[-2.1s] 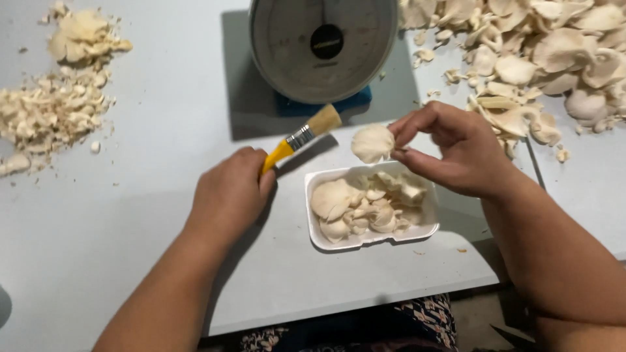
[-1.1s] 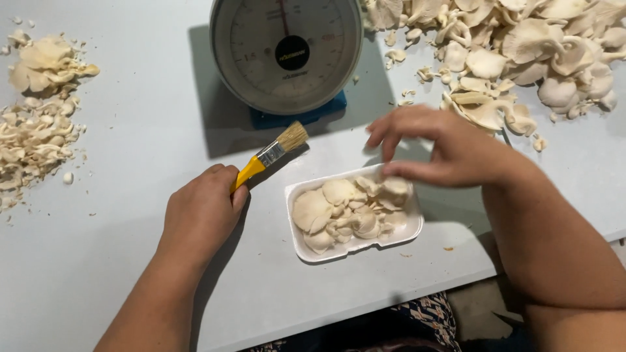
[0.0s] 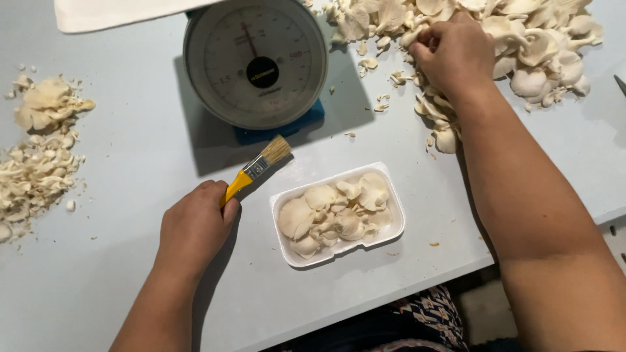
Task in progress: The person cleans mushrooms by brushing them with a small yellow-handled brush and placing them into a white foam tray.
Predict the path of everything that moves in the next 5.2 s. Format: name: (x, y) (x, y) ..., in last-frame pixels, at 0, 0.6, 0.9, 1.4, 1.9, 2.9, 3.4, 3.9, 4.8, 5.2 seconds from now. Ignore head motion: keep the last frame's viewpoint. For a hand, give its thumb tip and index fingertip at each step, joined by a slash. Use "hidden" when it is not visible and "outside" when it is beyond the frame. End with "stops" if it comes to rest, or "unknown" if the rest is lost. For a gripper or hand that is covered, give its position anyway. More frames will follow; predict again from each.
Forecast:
yellow-handled brush: (251, 171) (286, 169) (316, 152) (279, 152) (260, 162) (264, 167) (264, 166) (264, 166) stops
small oyster mushroom: hidden (376, 70) (340, 119) (346, 119) (335, 203) (326, 225) stops
white oyster mushroom cap: hidden hidden (401, 68) (401, 68) (401, 68) (401, 68) (399, 64) (401, 76) (402, 53) (340, 142)
left hand: (227, 202)/(221, 214) (262, 199)/(254, 204) (286, 182)/(276, 189) (263, 187)/(257, 187) (240, 189)/(235, 201) (248, 189)/(232, 208) (247, 189)/(232, 208) (247, 190)/(231, 209) (250, 190)/(234, 204) (253, 189)/(238, 203)
right hand: (411, 45)/(423, 42) (390, 77)/(386, 62) (354, 127)/(346, 118) (352, 126)/(347, 114) (345, 206)/(339, 196) (411, 70)/(418, 63) (412, 72)/(407, 57) (423, 73)/(418, 60) (404, 57)/(411, 57) (354, 135)/(337, 129)

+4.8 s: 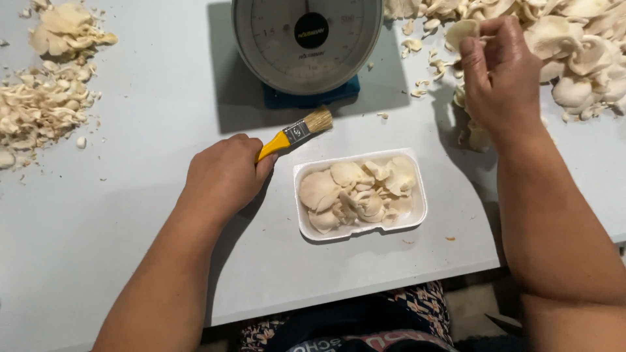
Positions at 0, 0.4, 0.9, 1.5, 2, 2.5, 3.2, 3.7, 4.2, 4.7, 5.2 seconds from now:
white oyster mushroom cap: (463, 35) (377, 120) (368, 126) (360, 155) (344, 183) stops
long-stemmed oyster mushroom: (553, 36) (553, 36) (553, 36) (553, 36) (553, 36) (553, 36) (553, 36) (553, 36) (546, 35) (542, 37) (499, 33)
curled beige oyster mushroom: (370, 206) (370, 206) (370, 206) (370, 206) (370, 206) (377, 206) (387, 205) stops
right hand: (462, 39)/(469, 41) (393, 115)/(377, 106) (383, 124)/(379, 102) (383, 147)/(369, 147) (368, 190)/(355, 183) (353, 211)/(361, 202) (392, 198)/(385, 193) (451, 118)/(447, 114) (524, 53)/(530, 61) (559, 43)/(569, 39) (526, 26)/(521, 25)

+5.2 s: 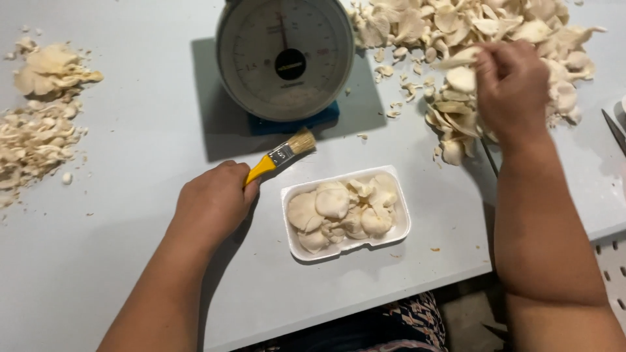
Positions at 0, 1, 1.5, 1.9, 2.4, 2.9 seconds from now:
yellow-handled brush: (277, 157) (281, 156) (280, 155) (307, 161) (316, 164) (317, 166)
long-stemmed oyster mushroom: (460, 59) (382, 134) (364, 129) (347, 156) (342, 141) (347, 124)
left hand: (251, 182)/(241, 195) (257, 181)/(248, 185) (257, 180)/(247, 186) (281, 186)/(270, 195) (285, 190)/(277, 194) (288, 191)/(280, 194)
right hand: (481, 53)/(477, 52) (398, 112)/(400, 101) (392, 116)/(382, 117) (370, 139)/(358, 139) (372, 130)/(360, 120) (378, 127)/(373, 115)

